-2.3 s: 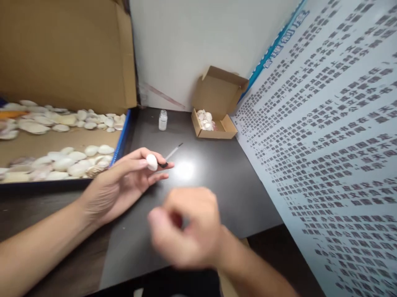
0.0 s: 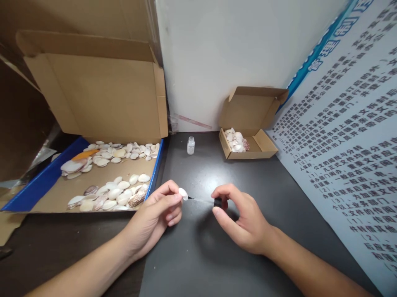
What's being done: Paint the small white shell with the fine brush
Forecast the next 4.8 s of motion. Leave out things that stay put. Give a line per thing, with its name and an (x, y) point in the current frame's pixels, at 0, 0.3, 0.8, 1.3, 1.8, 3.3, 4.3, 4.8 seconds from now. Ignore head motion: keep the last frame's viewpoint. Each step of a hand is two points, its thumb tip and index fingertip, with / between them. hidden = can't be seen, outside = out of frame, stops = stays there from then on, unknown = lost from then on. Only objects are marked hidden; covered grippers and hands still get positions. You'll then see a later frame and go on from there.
left hand: (185, 193)/(177, 200) (188, 197)/(180, 204) (188, 199)/(179, 205) (189, 199)/(180, 205) (190, 200)/(180, 206) (188, 199)/(178, 205) stops
right hand: (217, 209)/(214, 202) (217, 207)/(214, 201) (222, 204)/(219, 200) (217, 206)/(217, 203) (212, 213)/(211, 209) (216, 212)/(215, 210) (212, 212)/(211, 209) (215, 216)/(216, 216)

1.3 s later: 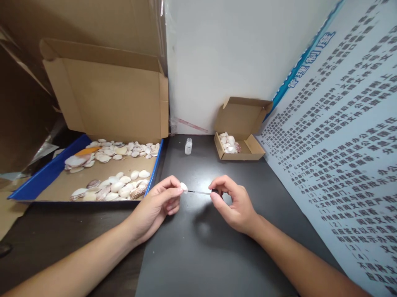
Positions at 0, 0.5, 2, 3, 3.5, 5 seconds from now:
right hand: (211, 195)/(211, 192) (207, 201)/(206, 198) (210, 200)/(209, 198) (206, 201)/(206, 198) (209, 203)/(210, 203) (208, 206)/(204, 199)

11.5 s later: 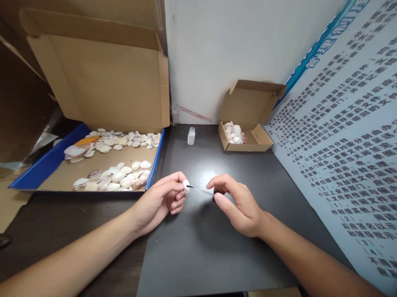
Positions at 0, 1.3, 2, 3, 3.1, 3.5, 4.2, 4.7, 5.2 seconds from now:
fine brush with black cap handle: (205, 191) (210, 191) (210, 192) (210, 198) (209, 199) (209, 197) (209, 195) (210, 191) (208, 197)
left hand: (187, 186)/(183, 189) (191, 191)/(186, 193) (193, 191)/(186, 195) (194, 191)/(187, 194) (194, 191)/(187, 195) (195, 191)/(189, 194) (193, 191)/(188, 193) (193, 191)/(187, 193) (189, 194)/(185, 195)
right hand: (214, 197)/(208, 191) (213, 200)/(211, 189) (214, 201)/(212, 189) (214, 205)/(210, 195) (214, 206)/(210, 196) (214, 204)/(211, 194) (215, 202)/(211, 193) (216, 199)/(213, 191) (215, 204)/(211, 193)

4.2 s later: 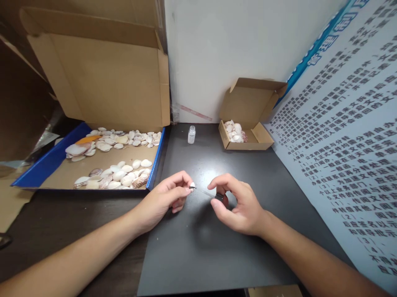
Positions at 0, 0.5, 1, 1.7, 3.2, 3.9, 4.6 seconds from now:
small white shell: (192, 186) (191, 187) (188, 190) (186, 193) (188, 192) stops
right hand: (215, 199)/(211, 191) (216, 197)/(212, 189) (215, 202)/(211, 191) (213, 206)/(208, 196) (213, 202)/(210, 192) (212, 192)/(214, 186) (213, 194)/(215, 189)

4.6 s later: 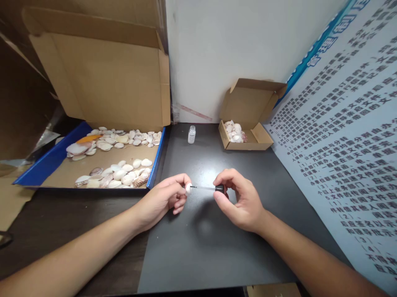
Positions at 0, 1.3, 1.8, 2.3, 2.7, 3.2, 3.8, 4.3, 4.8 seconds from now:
right hand: (213, 193)/(215, 188) (215, 195)/(214, 192) (214, 197)/(214, 195) (213, 195)/(212, 194) (214, 195)/(214, 194) (216, 195)/(216, 196) (214, 194)/(214, 193) (214, 193)/(214, 187) (213, 196)/(213, 189)

